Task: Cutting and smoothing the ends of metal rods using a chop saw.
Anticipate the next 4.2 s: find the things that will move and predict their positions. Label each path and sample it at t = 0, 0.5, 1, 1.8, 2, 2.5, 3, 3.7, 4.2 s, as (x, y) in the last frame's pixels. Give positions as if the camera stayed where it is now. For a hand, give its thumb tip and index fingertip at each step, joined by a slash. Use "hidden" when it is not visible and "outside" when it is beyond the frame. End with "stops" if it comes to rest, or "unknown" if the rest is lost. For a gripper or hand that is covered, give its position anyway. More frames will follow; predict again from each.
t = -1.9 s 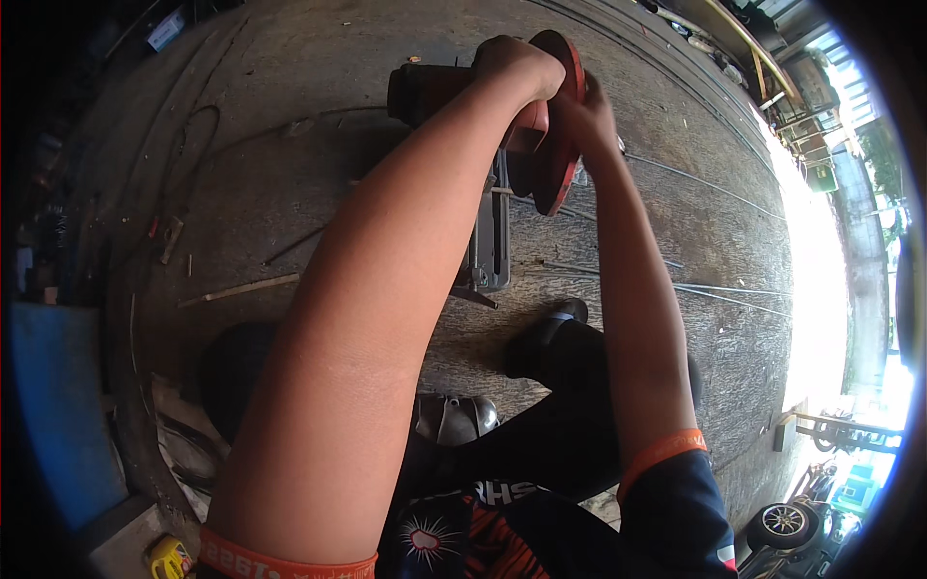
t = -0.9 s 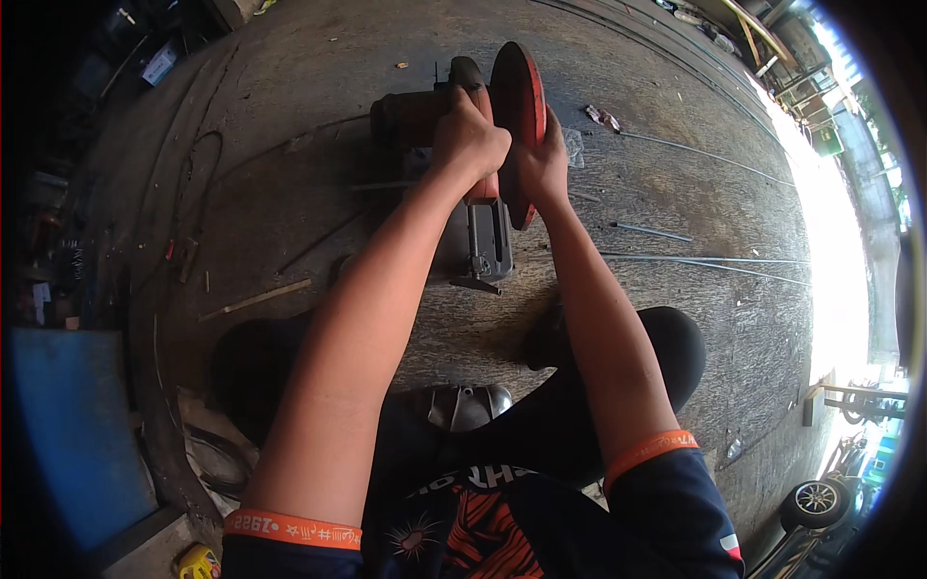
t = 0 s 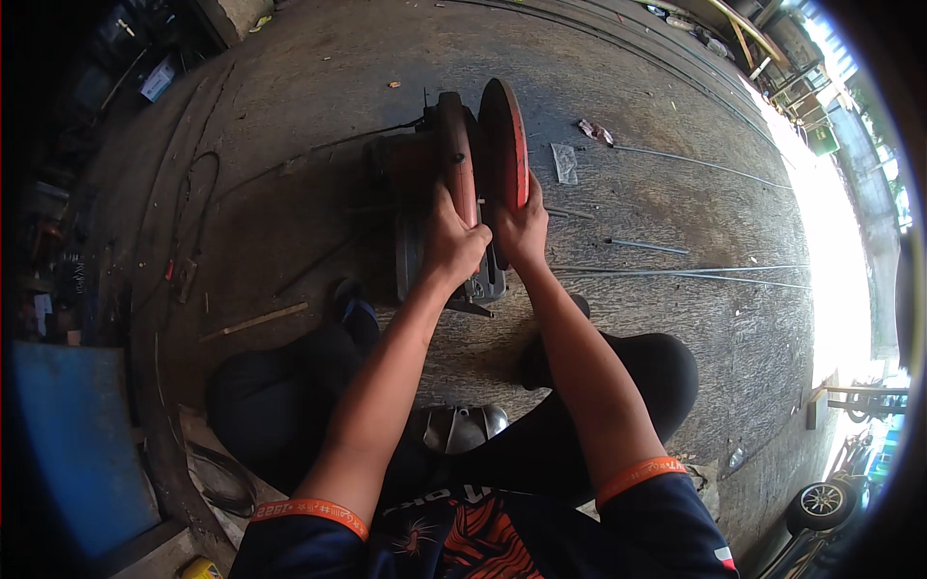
red chop saw head: (466, 156) (465, 163) (464, 167) (464, 174) (464, 175) stops
left hand: (479, 224)/(456, 180) (480, 240)/(454, 193) (481, 248)/(450, 200) (480, 254)/(452, 210) (480, 255)/(452, 212) (479, 258)/(453, 218) stops
right hand: (506, 201)/(531, 170) (505, 217)/(528, 179) (505, 224)/(527, 185) (504, 231)/(527, 193) (503, 232)/(525, 195) (502, 236)/(525, 199) (500, 240)/(522, 204) stops

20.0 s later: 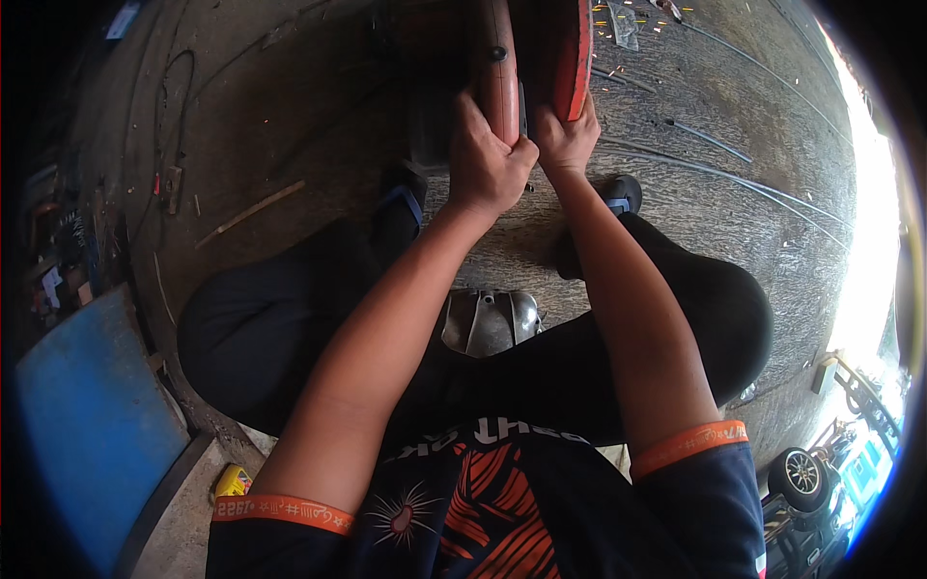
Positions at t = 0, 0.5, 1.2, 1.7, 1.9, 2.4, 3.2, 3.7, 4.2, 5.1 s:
red chop saw head: (504, 43) (504, 45) (504, 46) (505, 46) (504, 47) (505, 48) (503, 48) (501, 51) (503, 1) outside
left hand: (523, 136)/(487, 82) (524, 136)/(487, 85) (523, 138)/(487, 83) (523, 137)/(487, 84) (523, 137)/(486, 85) (525, 137)/(487, 85) (524, 140)/(486, 86) (519, 151)/(482, 100) (534, 69)/(492, 6) outside
right hand: (543, 107)/(566, 73) (542, 106)/(566, 73) (542, 108)/(562, 75) (542, 109)/(564, 75) (542, 109)/(564, 75) (542, 108)/(562, 76) (541, 110)/(562, 76) (539, 123)/(558, 90) (603, 101)/(595, 94) (515, 170)/(505, 170)

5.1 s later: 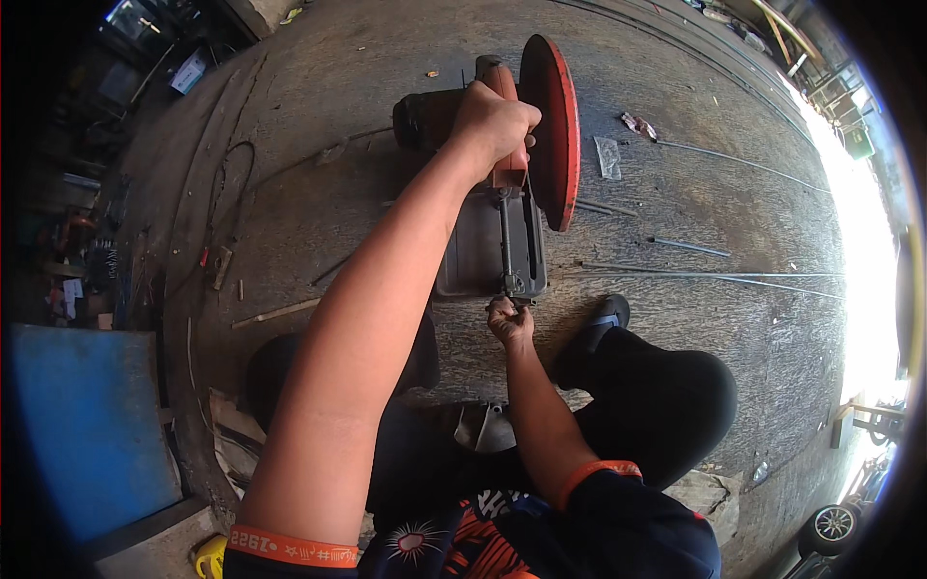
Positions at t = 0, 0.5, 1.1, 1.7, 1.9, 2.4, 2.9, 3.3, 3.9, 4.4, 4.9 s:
short dark metal rod: (390, 204) (390, 204) (390, 204) (417, 177) (345, 200) (228, 195) (549, 61) (566, 62) (550, 74) stops
left hand: (529, 120)/(522, 122) (529, 116)/(523, 123) (420, 214)/(413, 226) (401, 199)/(402, 193) (331, 207)/(333, 204) (230, 150)/(243, 143) (419, 49)/(442, 51) (465, 46)/(481, 52) (482, 52)/(495, 64) (484, 57)/(498, 57) (453, 60)/(478, 61)
right hand: (521, 298)/(512, 298) (510, 296)/(507, 301) (515, 305)/(513, 307) (466, 349)/(465, 344) (433, 321)/(432, 314) (300, 182)/(307, 172) (611, 65)/(584, 65) (644, 65)/(615, 71) (657, 77)/(624, 84) (647, 86)/(616, 82) (616, 80)/(601, 75)

